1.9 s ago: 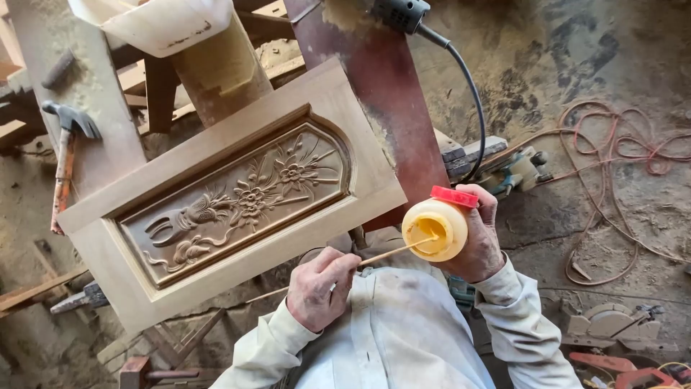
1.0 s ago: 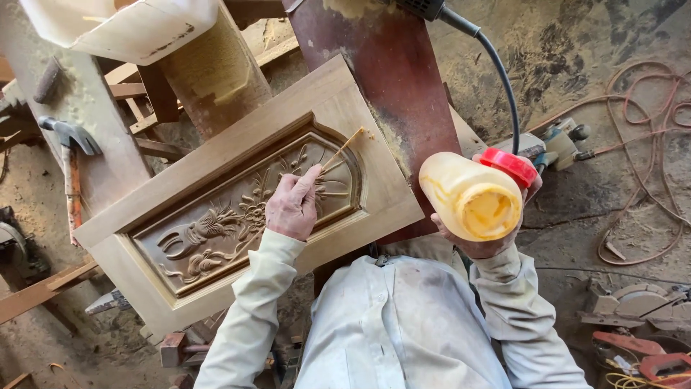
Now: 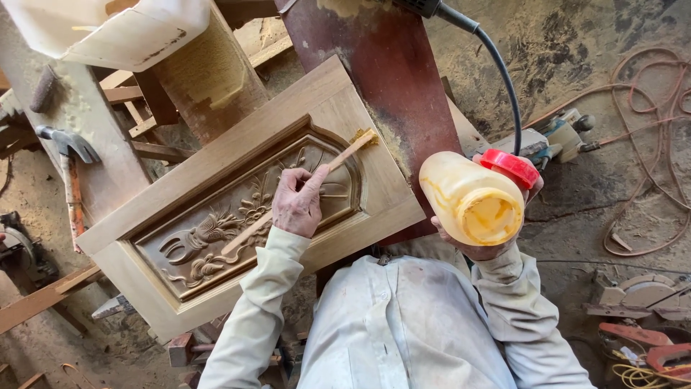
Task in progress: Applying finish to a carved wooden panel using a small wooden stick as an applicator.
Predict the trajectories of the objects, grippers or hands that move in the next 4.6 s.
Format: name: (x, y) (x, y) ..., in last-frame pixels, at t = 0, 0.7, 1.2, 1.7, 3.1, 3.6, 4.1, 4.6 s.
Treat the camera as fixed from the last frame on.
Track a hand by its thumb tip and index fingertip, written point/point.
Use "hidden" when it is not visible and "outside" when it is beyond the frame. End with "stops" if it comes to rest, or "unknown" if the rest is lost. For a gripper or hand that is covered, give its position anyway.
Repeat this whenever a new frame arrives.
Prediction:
thin wooden applicator stick: (306, 188) (307, 206) (311, 215) (310, 222) (301, 194) (299, 191) (258, 151) (264, 149)
left hand: (314, 184)/(327, 168) (322, 205)/(339, 190) (324, 216)/(343, 202) (325, 219)/(346, 205) (319, 187)/(335, 172) (317, 185)/(336, 173) (275, 139)/(288, 117) (275, 136)/(288, 118)
right hand: (437, 186)/(504, 165) (437, 191)/(505, 167) (437, 187)/(503, 168) (439, 192)/(505, 173) (431, 216)/(502, 168) (428, 216)/(487, 177) (427, 210)/(487, 172) (425, 205)/(485, 171)

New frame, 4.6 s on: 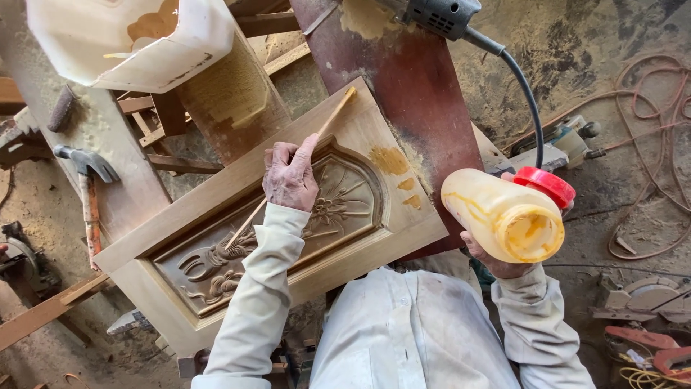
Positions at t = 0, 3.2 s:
thin wooden applicator stick: (292, 169) (307, 348)
plastic jar of yellow finish with red lid: (503, 215) (555, 160)
left hand: (303, 156)/(317, 138) (314, 333)/(312, 317)
right hand: (455, 223)/(519, 193) (571, 170)/(581, 142)

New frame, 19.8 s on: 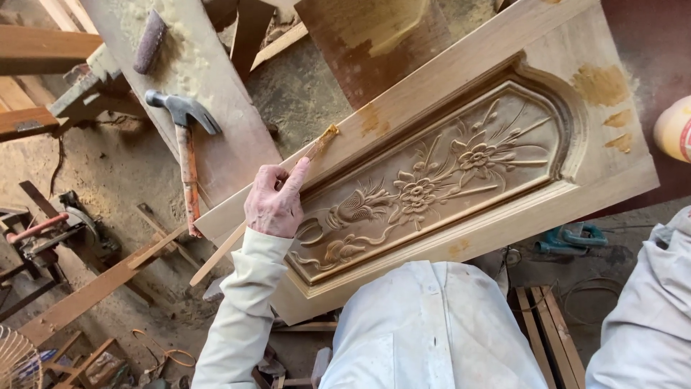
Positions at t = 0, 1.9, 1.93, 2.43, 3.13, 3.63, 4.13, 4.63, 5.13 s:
thin wooden applicator stick: (266, 203) (234, 186) (228, 191) (226, 197) (288, 178) (299, 175) (347, 172) (369, 165) (384, 163)
left hand: (290, 184)/(307, 165) (276, 166)/(292, 157) (273, 171)/(287, 163) (266, 177)/(286, 167) (311, 152)/(340, 134) (317, 157)/(351, 138) (375, 148)/(399, 132) (396, 146)/(438, 117) (400, 150)/(441, 119)

